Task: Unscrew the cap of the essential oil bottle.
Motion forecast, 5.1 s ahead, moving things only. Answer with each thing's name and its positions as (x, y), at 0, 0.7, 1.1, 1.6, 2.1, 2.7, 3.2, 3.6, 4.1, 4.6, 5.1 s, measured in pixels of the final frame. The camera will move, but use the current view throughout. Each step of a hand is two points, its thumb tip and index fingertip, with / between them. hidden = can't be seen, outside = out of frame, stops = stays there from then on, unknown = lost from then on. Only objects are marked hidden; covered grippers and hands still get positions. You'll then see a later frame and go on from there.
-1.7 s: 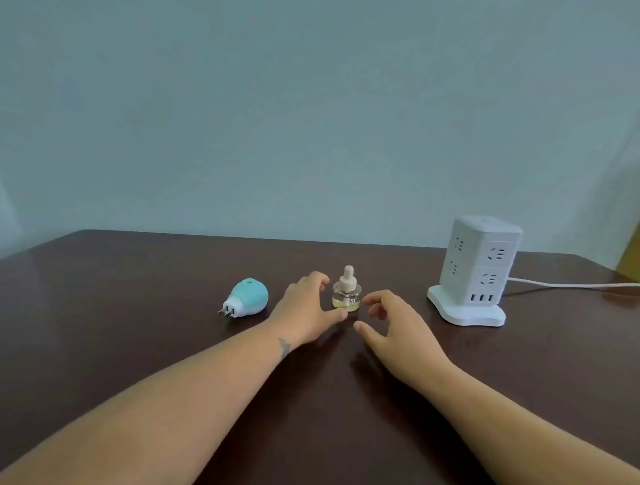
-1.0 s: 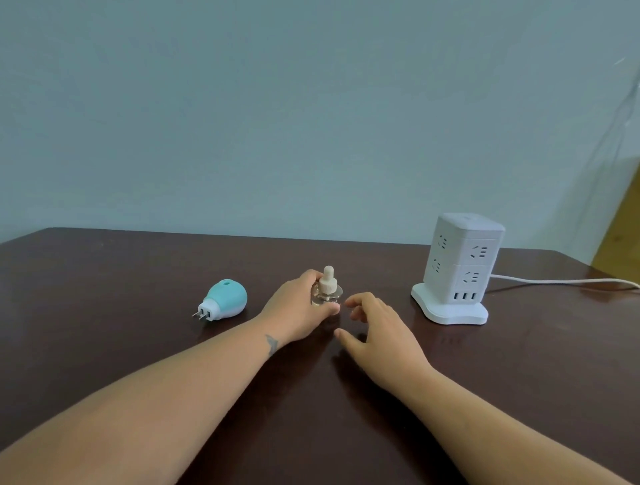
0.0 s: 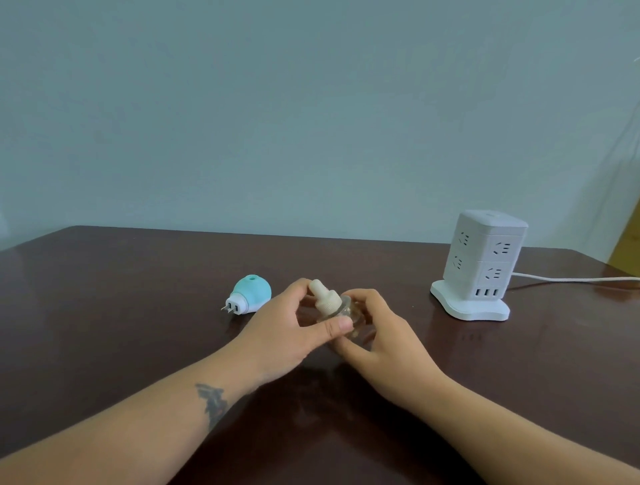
small glass oil bottle: (343, 314) (340, 348) (340, 348) (342, 340) (343, 345) (344, 345) (342, 351) (341, 352) (343, 348) (346, 345) (344, 350)
white bottle cap: (325, 297) (313, 325) (314, 325) (318, 321) (317, 327) (315, 327) (316, 336) (309, 335) (317, 333) (321, 327) (314, 330)
left hand: (354, 322)/(338, 301) (335, 323)/(320, 325) (338, 324)/(322, 326) (332, 329)/(341, 307) (315, 345)/(335, 322) (328, 340)/(324, 330) (312, 355)/(332, 333) (328, 341)/(305, 345) (319, 349)/(332, 331) (324, 345)/(342, 317) (329, 333)/(320, 330)
right hand: (327, 338)/(338, 303) (319, 364)/(319, 319) (318, 367)/(321, 325) (317, 362)/(326, 319) (320, 367)/(327, 320) (318, 369)/(326, 321) (319, 376)/(327, 328) (317, 383)/(325, 331) (322, 376)/(330, 327) (324, 370)/(335, 323) (323, 377)/(331, 328)

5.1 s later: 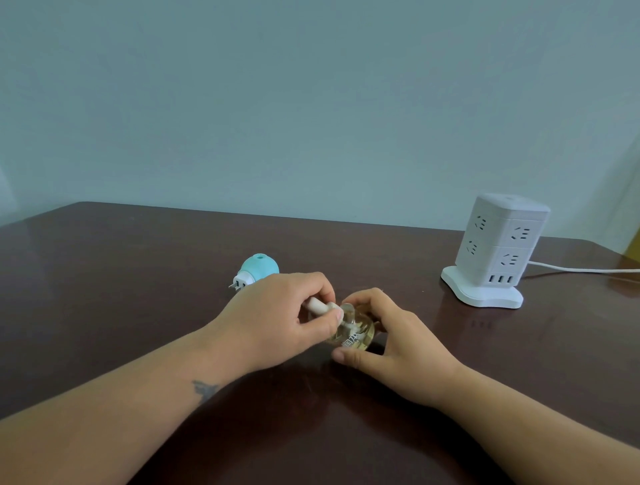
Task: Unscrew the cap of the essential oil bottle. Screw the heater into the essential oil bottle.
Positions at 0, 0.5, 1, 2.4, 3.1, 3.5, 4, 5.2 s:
small glass oil bottle: (355, 330) (356, 328) (356, 325) (357, 328) (355, 322) (358, 318) stops
white bottle cap: (325, 309) (330, 308) (332, 307) (328, 305) (316, 286) (319, 285) (329, 283) (326, 292)
left hand: (341, 312)/(331, 309) (334, 321)/(340, 306) (333, 325)/(355, 299) (347, 314)/(340, 297) (322, 298)/(327, 281) (320, 295)/(322, 283) (333, 296)/(330, 291) (268, 285)/(262, 250)
right hand: (333, 356)/(342, 308) (334, 352)/(345, 307) (335, 348)/(347, 306) (333, 351)/(345, 306) (336, 343)/(348, 303) (341, 337)/(354, 301) stops

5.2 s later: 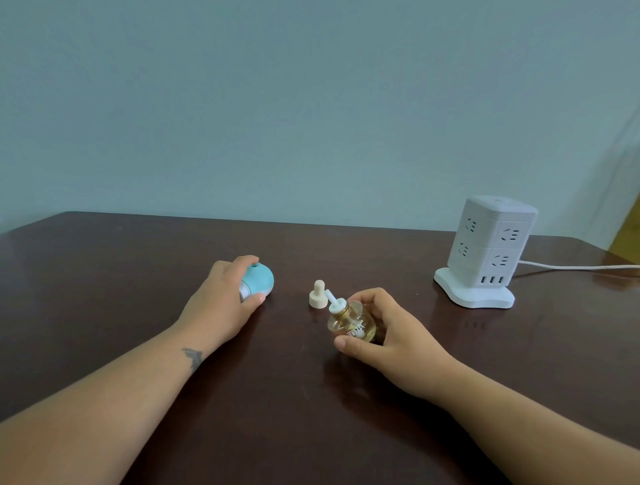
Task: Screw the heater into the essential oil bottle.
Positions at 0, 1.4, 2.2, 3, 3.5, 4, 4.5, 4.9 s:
teal and white plug-in heater: (256, 281) (319, 273) (326, 283) (330, 294) (330, 297) (331, 298) (335, 295) (336, 295)
left hand: (261, 292)/(255, 257) (318, 288)/(314, 249) (332, 301)/(320, 257) (337, 309)/(330, 261) (329, 288)/(327, 273) (314, 279)/(322, 259) (330, 294)/(338, 273) (328, 275)/(325, 259)

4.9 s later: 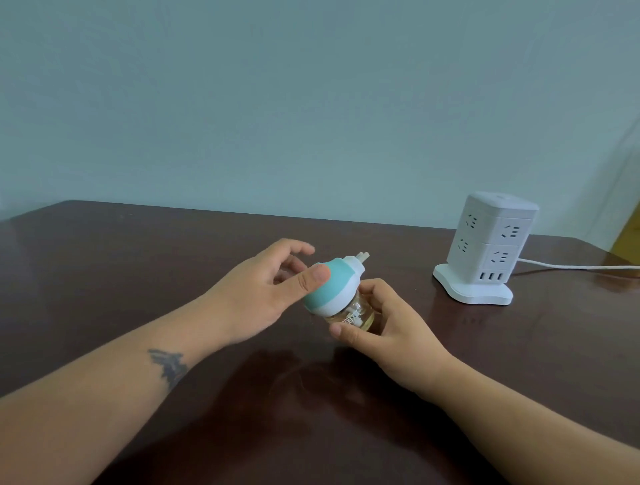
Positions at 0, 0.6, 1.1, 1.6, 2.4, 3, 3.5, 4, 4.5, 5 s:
small glass oil bottle: (355, 314) (358, 318) (356, 318) (356, 316) (356, 316) (356, 318) (354, 316) (359, 328) (360, 337) (363, 340)
teal and white plug-in heater: (333, 286) (330, 292) (326, 299) (327, 296) (330, 291) (330, 289) (328, 289) (330, 294) (335, 299) (337, 302)
left hand: (326, 266)/(324, 250) (311, 295)/(341, 262) (306, 296)/(336, 276) (332, 283)/(331, 271) (333, 284)/(332, 270) (344, 293)/(330, 268) (342, 307)/(341, 267) (355, 301)/(330, 287) (363, 321)/(342, 292) (363, 326)/(344, 291)
right hand: (330, 331)/(343, 297) (331, 333)/(341, 298) (330, 336)/(340, 298) (331, 336)/(341, 298) (329, 333)/(342, 298) (329, 334)/(341, 293) (333, 328)/(330, 305) (308, 356)/(329, 297) (318, 349)/(323, 324) (320, 355)/(325, 333)

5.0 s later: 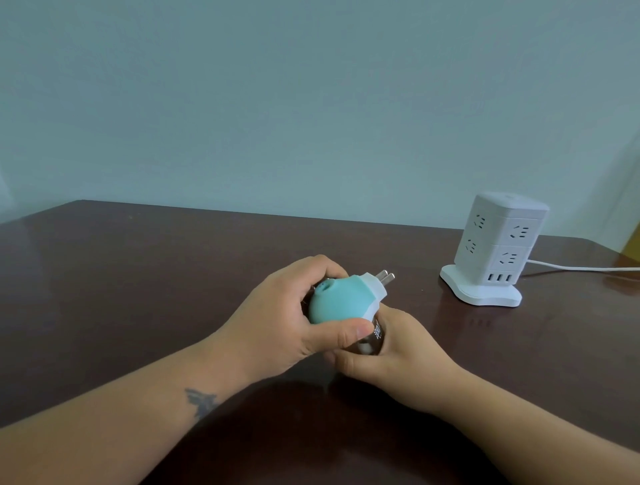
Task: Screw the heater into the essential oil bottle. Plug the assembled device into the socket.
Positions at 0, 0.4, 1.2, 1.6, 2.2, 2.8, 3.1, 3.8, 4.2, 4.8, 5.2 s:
small glass oil bottle: (370, 341) (379, 318) (444, 238) (454, 260) (459, 271) (458, 268) (454, 263) (482, 255) (481, 262) (471, 266) (472, 265)
teal and white plug-in heater: (344, 302) (362, 283) (432, 207) (442, 232) (449, 243) (448, 242) (442, 238) (463, 229) stops
left hand: (370, 327)/(351, 291) (381, 303)/(354, 257) (446, 212)/(423, 185) (455, 239)/(434, 213) (460, 250)/(445, 223) (458, 251)/(446, 221) (451, 250)/(438, 215) (480, 248)/(464, 203) (473, 240)/(458, 213) (460, 226)/(457, 228) (461, 226)/(460, 228)
right hand: (326, 355)/(332, 333) (336, 325)/(341, 289) (467, 227)/(495, 180) (478, 238)/(513, 194) (488, 242)/(522, 200) (488, 245)/(532, 192) (514, 203)/(522, 185) (485, 196)/(496, 229) (482, 202)/(493, 227) (481, 203)/(491, 224) (479, 203)/(489, 223)

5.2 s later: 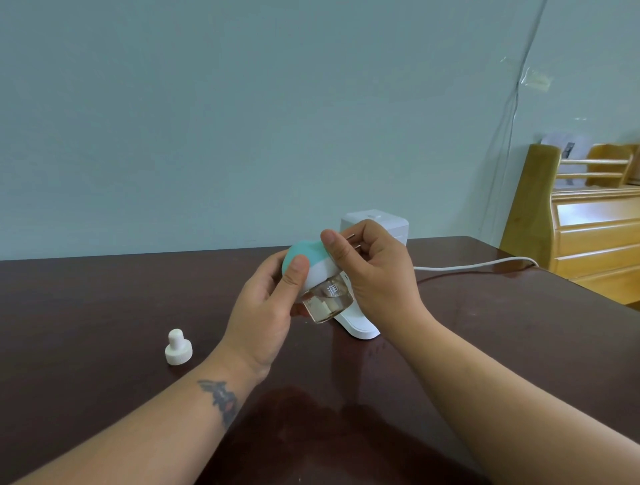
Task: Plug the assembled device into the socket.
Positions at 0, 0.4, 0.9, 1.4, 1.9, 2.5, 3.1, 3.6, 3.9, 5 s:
teal and white plug-in heater: (312, 263) (303, 257) (311, 266) (316, 267) (317, 266) (320, 266) (321, 262) (322, 260) (323, 259) (332, 255)
left hand: (303, 259)/(317, 256) (311, 259)/(293, 238) (323, 268)/(298, 247) (331, 270)/(305, 250) (332, 269)/(306, 248) (338, 271)/(310, 244) (319, 269)/(303, 242) (323, 266)/(305, 247) (325, 266)/(305, 244) (336, 262)/(315, 238)
right hand: (322, 230)/(337, 250) (352, 209)/(351, 203) (372, 229)/(383, 200) (366, 230)/(392, 218) stops

